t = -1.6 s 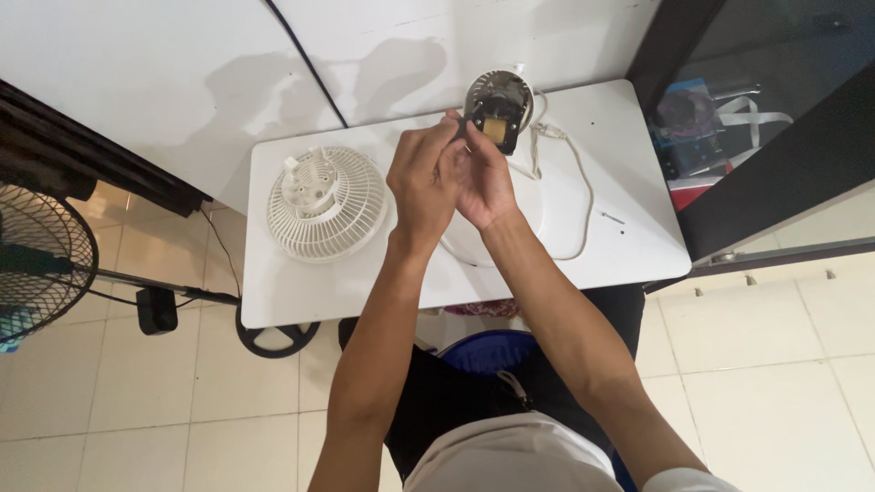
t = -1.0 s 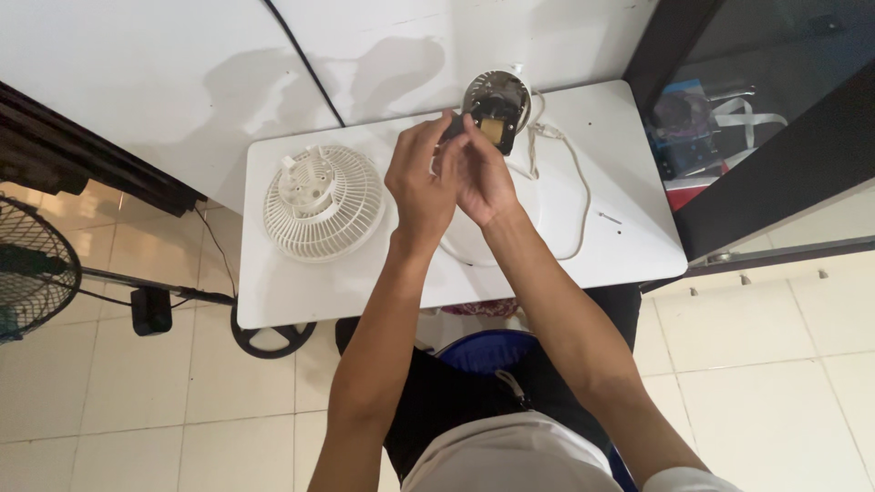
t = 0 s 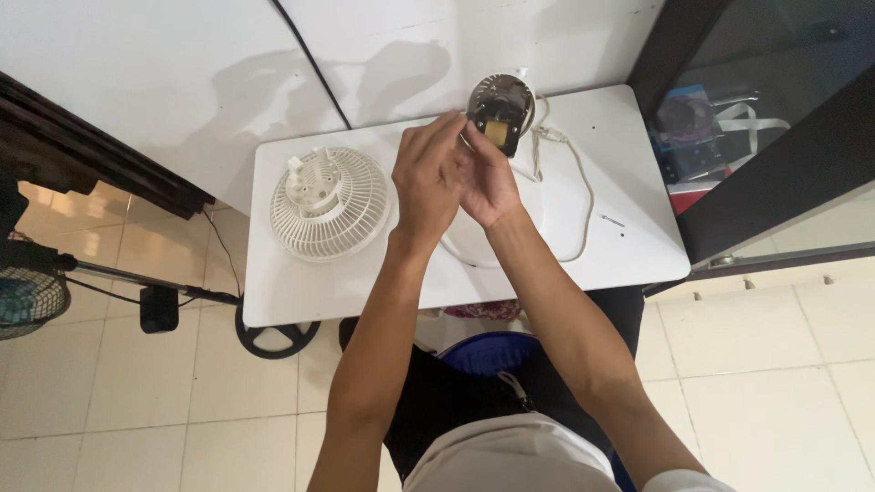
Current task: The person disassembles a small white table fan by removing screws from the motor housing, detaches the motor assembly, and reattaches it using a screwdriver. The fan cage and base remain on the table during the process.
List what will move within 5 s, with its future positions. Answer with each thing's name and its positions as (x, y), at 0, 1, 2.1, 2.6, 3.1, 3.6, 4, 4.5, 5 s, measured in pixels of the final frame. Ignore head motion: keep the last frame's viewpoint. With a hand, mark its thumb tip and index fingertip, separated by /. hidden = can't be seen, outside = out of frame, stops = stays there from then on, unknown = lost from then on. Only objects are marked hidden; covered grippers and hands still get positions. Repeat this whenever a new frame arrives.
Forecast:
black-handled screwdriver: (462, 134) (461, 119) (464, 114) (466, 116) hidden hidden hidden hidden hidden
left hand: (449, 149)/(460, 116) (465, 126)/(455, 128) (468, 117)/(454, 130) (469, 123)/(458, 126) (453, 133)/(458, 118) (474, 121)/(459, 127) (459, 136)/(463, 124) (476, 122)/(458, 130) (460, 133)/(462, 126)
right hand: (471, 126)/(457, 122) (483, 138)/(526, 66) stops

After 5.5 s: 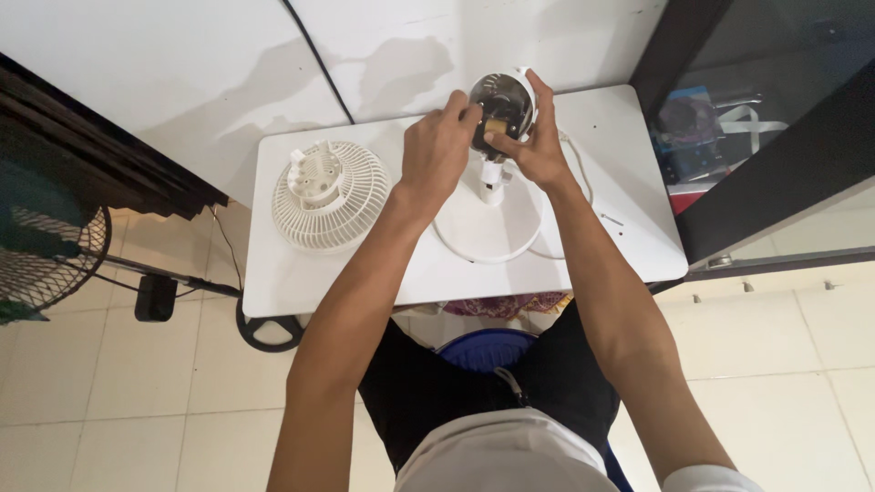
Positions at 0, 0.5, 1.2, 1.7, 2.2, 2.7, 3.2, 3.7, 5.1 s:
black-handled screwdriver: hidden (446, 122) (423, 198) (435, 167) (448, 131) (452, 126) (449, 114) (452, 108) (462, 102)
left hand: (462, 130)/(470, 117) (455, 126)/(444, 126) (430, 206)/(427, 183) (439, 171)/(429, 146) (441, 134)/(436, 111) (445, 129)/(441, 106) (456, 122)/(445, 98) (458, 113)/(447, 91) (458, 114)/(454, 82)
right hand: (488, 139)/(526, 71) (488, 138)/(533, 69) (467, 177)/(469, 177) (448, 142)/(444, 148) (471, 114)/(456, 114) (476, 109)/(459, 109) (478, 122)/(523, 102) (459, 111)/(520, 63) (457, 113)/(514, 67)

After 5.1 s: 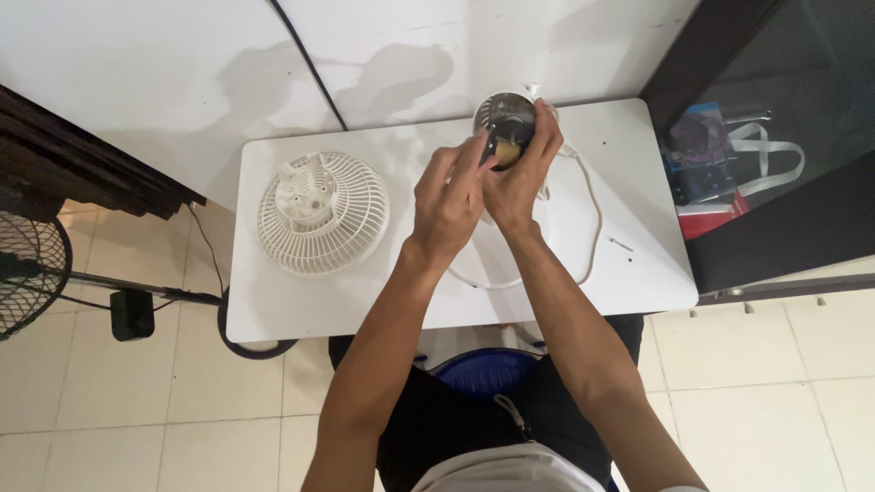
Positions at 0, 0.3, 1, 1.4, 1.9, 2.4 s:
black-handled screwdriver: (488, 148) (489, 143) (487, 142) (482, 144) (476, 145) (469, 147)
left hand: (480, 157)/(482, 129) (483, 163)/(491, 133) (486, 161)/(492, 137) (482, 163)/(494, 136) (474, 166)/(489, 139) (467, 159)/(460, 139)

